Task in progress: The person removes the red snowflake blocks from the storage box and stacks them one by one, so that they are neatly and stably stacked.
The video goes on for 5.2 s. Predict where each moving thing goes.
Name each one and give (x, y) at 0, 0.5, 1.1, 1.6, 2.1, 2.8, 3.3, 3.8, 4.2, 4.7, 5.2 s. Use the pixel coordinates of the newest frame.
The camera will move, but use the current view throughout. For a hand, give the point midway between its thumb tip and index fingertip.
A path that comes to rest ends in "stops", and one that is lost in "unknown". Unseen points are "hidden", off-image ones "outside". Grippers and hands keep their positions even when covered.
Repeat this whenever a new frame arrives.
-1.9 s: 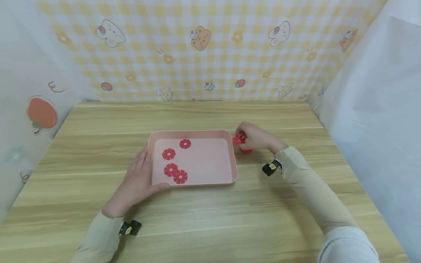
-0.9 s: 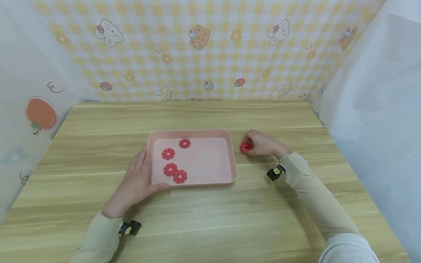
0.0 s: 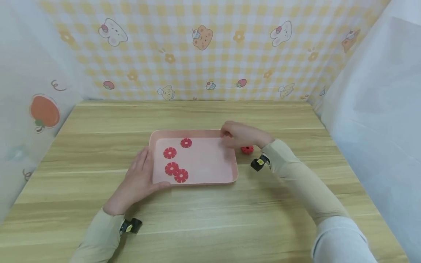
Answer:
red snowflake block: (172, 169) (172, 169) (172, 169) (171, 169) (171, 168) (182, 153) (206, 142) (231, 138) (246, 142) (248, 147) (248, 147)
right hand: (221, 140) (195, 149) (169, 167) (165, 174) (167, 174) (180, 159) (202, 145) (226, 141) (243, 142) (246, 148) (246, 146)

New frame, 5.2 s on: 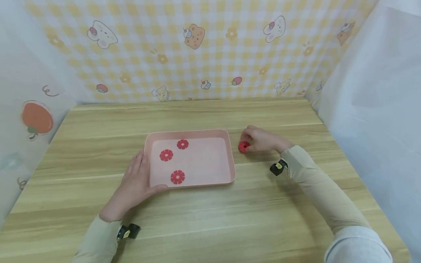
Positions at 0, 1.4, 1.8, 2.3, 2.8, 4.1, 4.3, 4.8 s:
red snowflake block: (178, 177) (178, 177) (178, 177) (178, 176) (181, 171) (224, 140) (233, 140) (245, 144)
right hand: (242, 145) (180, 165) (172, 180) (174, 182) (176, 178) (218, 142) (228, 142) (243, 145)

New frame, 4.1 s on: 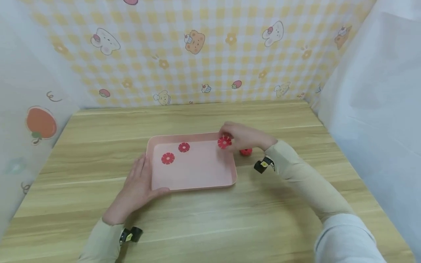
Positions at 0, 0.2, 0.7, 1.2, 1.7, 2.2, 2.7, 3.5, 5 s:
red snowflake block: (224, 142) (233, 143) (246, 147) stops
right hand: (219, 144) (229, 144) (243, 147) (244, 150) (240, 145) (215, 141) (191, 149) (184, 157) (185, 154)

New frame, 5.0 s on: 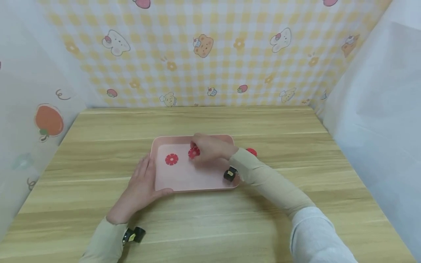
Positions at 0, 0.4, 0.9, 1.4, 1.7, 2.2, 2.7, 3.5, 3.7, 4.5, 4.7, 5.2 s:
red snowflake block: (194, 152) (207, 148) (236, 144) (251, 152) stops
right hand: (190, 156) (204, 149) (233, 146) (248, 153) (250, 154) (246, 150) (223, 146) (183, 156) (177, 158) (170, 162) (170, 163) (174, 161)

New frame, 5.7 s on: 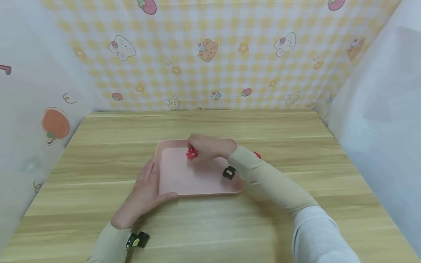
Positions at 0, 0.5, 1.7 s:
red snowflake block: (192, 153) (217, 148) (255, 155)
right hand: (188, 157) (213, 150) (253, 157)

